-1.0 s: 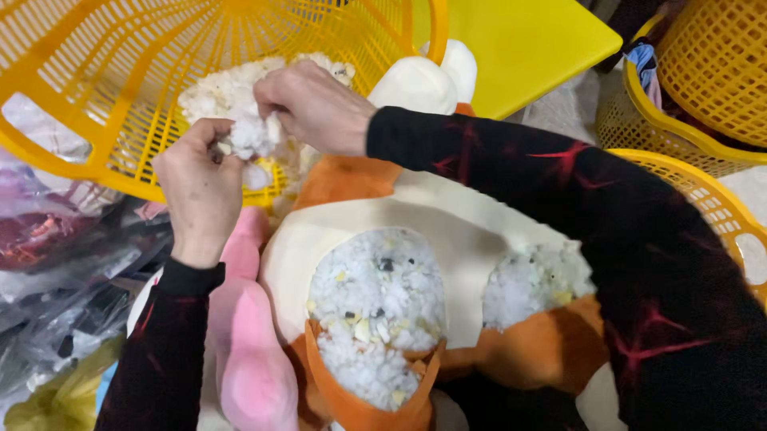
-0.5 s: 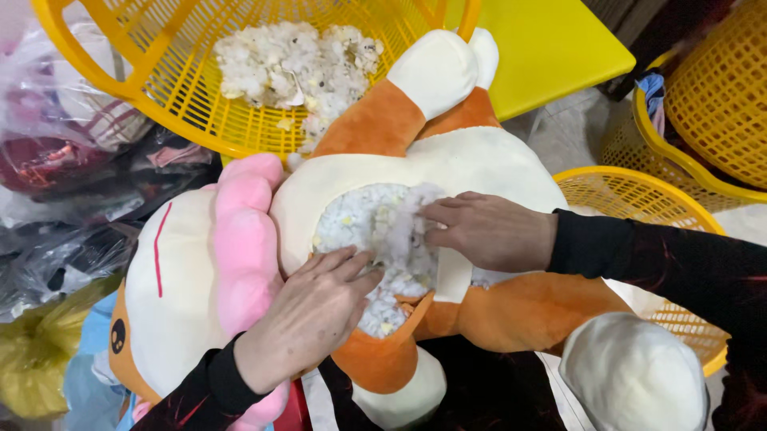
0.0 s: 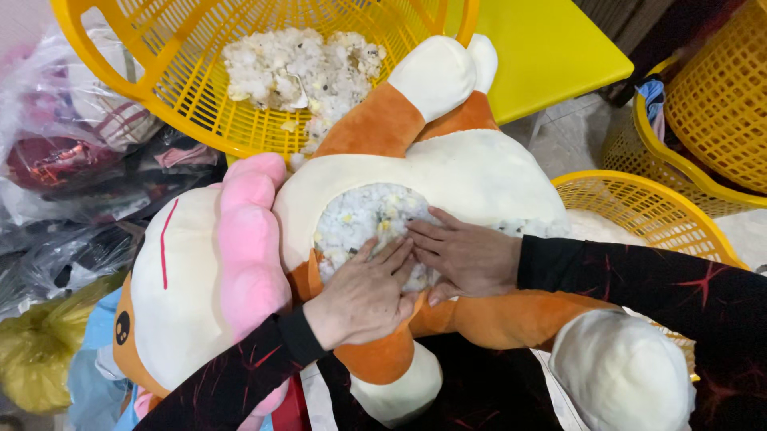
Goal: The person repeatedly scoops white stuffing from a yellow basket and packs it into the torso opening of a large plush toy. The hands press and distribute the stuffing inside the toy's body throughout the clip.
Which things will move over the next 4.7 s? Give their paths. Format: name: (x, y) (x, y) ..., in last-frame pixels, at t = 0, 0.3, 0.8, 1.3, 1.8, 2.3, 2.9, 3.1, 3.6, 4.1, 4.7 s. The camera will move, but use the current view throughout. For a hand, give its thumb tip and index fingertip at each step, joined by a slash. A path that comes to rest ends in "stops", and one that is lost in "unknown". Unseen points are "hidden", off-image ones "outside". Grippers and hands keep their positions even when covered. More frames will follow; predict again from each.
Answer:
large orange and white plush toy: (378, 233) (376, 238) (370, 237) (374, 235) (371, 238) (365, 245) (364, 234) (366, 247) (375, 235) (369, 254) (368, 235)
left hand: (412, 295)/(409, 256) (408, 291)/(393, 270) (353, 316)/(359, 267) (367, 308)/(363, 273) (386, 291)/(374, 252) (348, 256)/(348, 224) (354, 252)/(332, 206) (358, 267)/(344, 226) (378, 236)/(365, 197) (375, 259)/(357, 223) (361, 232)/(346, 196)
right hand: (425, 304)/(408, 244) (442, 263)/(414, 227) (422, 302)/(392, 263) (421, 317)/(439, 268) (420, 269)/(417, 254) (380, 259)/(357, 222) (372, 240)/(370, 178) (394, 255)/(385, 224) (396, 242)/(409, 202) (410, 267)/(422, 247) (401, 232)/(413, 196)

